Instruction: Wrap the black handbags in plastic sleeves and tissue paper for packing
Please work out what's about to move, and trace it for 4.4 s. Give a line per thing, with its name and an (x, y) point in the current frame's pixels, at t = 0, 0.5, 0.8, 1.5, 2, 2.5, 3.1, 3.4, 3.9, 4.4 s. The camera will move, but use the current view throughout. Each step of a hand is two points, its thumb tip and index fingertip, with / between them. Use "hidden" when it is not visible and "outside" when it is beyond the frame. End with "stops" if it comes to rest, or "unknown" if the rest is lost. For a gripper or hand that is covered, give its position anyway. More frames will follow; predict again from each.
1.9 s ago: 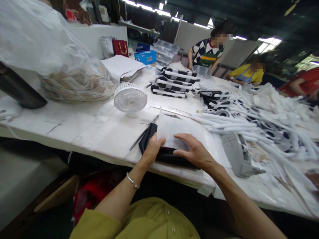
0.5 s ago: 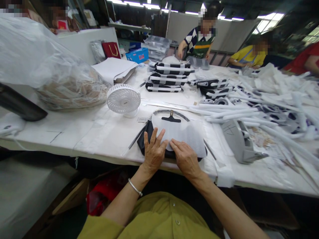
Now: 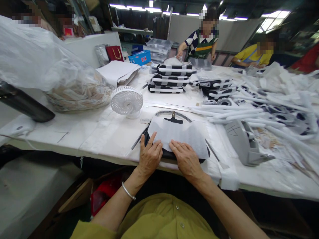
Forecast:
left hand: (161, 148)/(166, 145) (162, 149)/(161, 148) (167, 144)/(170, 145) (168, 146)/(171, 146) (168, 147)/(172, 146) (167, 147)/(170, 148) (170, 147)/(175, 144) (173, 147)/(177, 146) (167, 147)/(173, 139) (165, 144)/(172, 137)
right hand: (178, 152)/(168, 145) (176, 153)/(167, 146) (176, 153)/(167, 146) (175, 153)/(172, 145) (175, 145)/(172, 144) (175, 145)/(174, 145) (176, 146)/(175, 147) (178, 146)/(178, 148) (178, 147)/(174, 145) (177, 147)/(171, 143)

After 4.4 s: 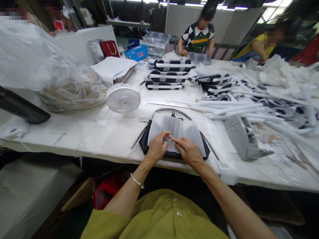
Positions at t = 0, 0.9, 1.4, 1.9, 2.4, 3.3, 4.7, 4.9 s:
white tissue sheet: (175, 134) (175, 134) (176, 135) (175, 135) (174, 136) (171, 137) (174, 141) (174, 141)
left hand: (165, 143)/(171, 135) (168, 146)/(176, 143) (177, 151)/(176, 148) (173, 146)/(172, 147) (176, 147)/(174, 141) (170, 130)/(170, 130) (171, 127)/(165, 129) (172, 127)/(164, 129)
right hand: (177, 145)/(171, 141) (181, 140)/(178, 139) (179, 146)/(174, 145) (179, 136)/(175, 133) (174, 138)/(172, 130) (174, 134)/(175, 129) (182, 129)/(187, 133) (182, 129)/(188, 133)

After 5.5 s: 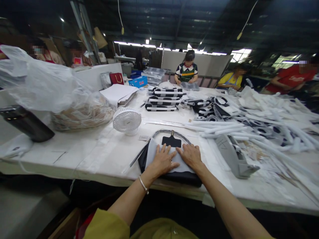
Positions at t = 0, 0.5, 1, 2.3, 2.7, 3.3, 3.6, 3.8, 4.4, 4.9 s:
black handbag with gold clasp: (171, 163) (169, 162) (162, 162) (164, 163) (164, 162) (168, 162) stops
left hand: (178, 164)/(176, 152) (180, 167)/(177, 153) (179, 165)/(173, 150) (167, 176)/(171, 170) (167, 178)/(170, 171) (169, 170)/(169, 172) (172, 164)/(171, 158) (171, 159)/(173, 156) (170, 162)/(170, 154) (169, 163)/(169, 154)
right hand: (178, 149)/(183, 150) (171, 134)/(174, 137) (170, 144)/(168, 142) (172, 168)/(169, 167) (171, 168)/(169, 157) (176, 159)/(174, 159) (178, 153)/(177, 156) (173, 161)/(173, 159) (175, 158)/(174, 158) (172, 161)/(175, 165)

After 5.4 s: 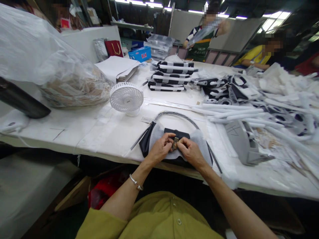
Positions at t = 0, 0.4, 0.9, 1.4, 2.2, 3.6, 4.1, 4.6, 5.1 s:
left hand: (172, 145)/(176, 137) (175, 146)/(176, 136) (175, 147)/(174, 132) (173, 148)/(173, 131) stops
right hand: (178, 143)/(179, 149) (178, 143)/(181, 149) (180, 140)/(180, 138) (176, 141)/(177, 141) (179, 139)/(179, 141) (177, 140)/(178, 142) (177, 140)/(177, 141) (178, 141)/(179, 142) (178, 144)/(173, 142)

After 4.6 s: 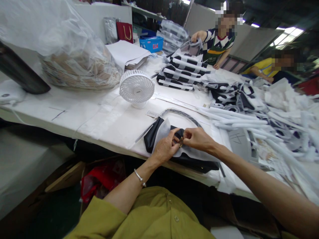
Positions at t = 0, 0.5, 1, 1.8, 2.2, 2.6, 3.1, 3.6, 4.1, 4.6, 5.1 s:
left hand: (179, 145)/(179, 130) (181, 140)/(179, 130) (181, 140)/(179, 130) (179, 141)/(183, 137) (180, 141)/(183, 138) (179, 142)/(183, 139) (178, 143)/(183, 140) (177, 143)/(183, 140) (177, 144)/(184, 140) (178, 143)/(183, 141) (176, 145)/(184, 143)
right hand: (185, 140)/(186, 142) (186, 144)/(180, 141) (182, 139)/(183, 144) (180, 138)/(183, 146) (186, 144)/(180, 143) (186, 145)/(184, 148) (184, 145)/(185, 150) (185, 145)/(183, 147) (187, 142)/(184, 143) (183, 146)/(181, 148) (185, 150)/(180, 150)

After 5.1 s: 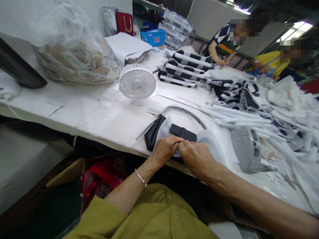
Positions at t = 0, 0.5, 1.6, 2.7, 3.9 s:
left hand: (177, 143)/(185, 142) (178, 143)/(185, 140) (178, 143)/(185, 141) (181, 146)/(185, 137) (177, 145)/(179, 144)

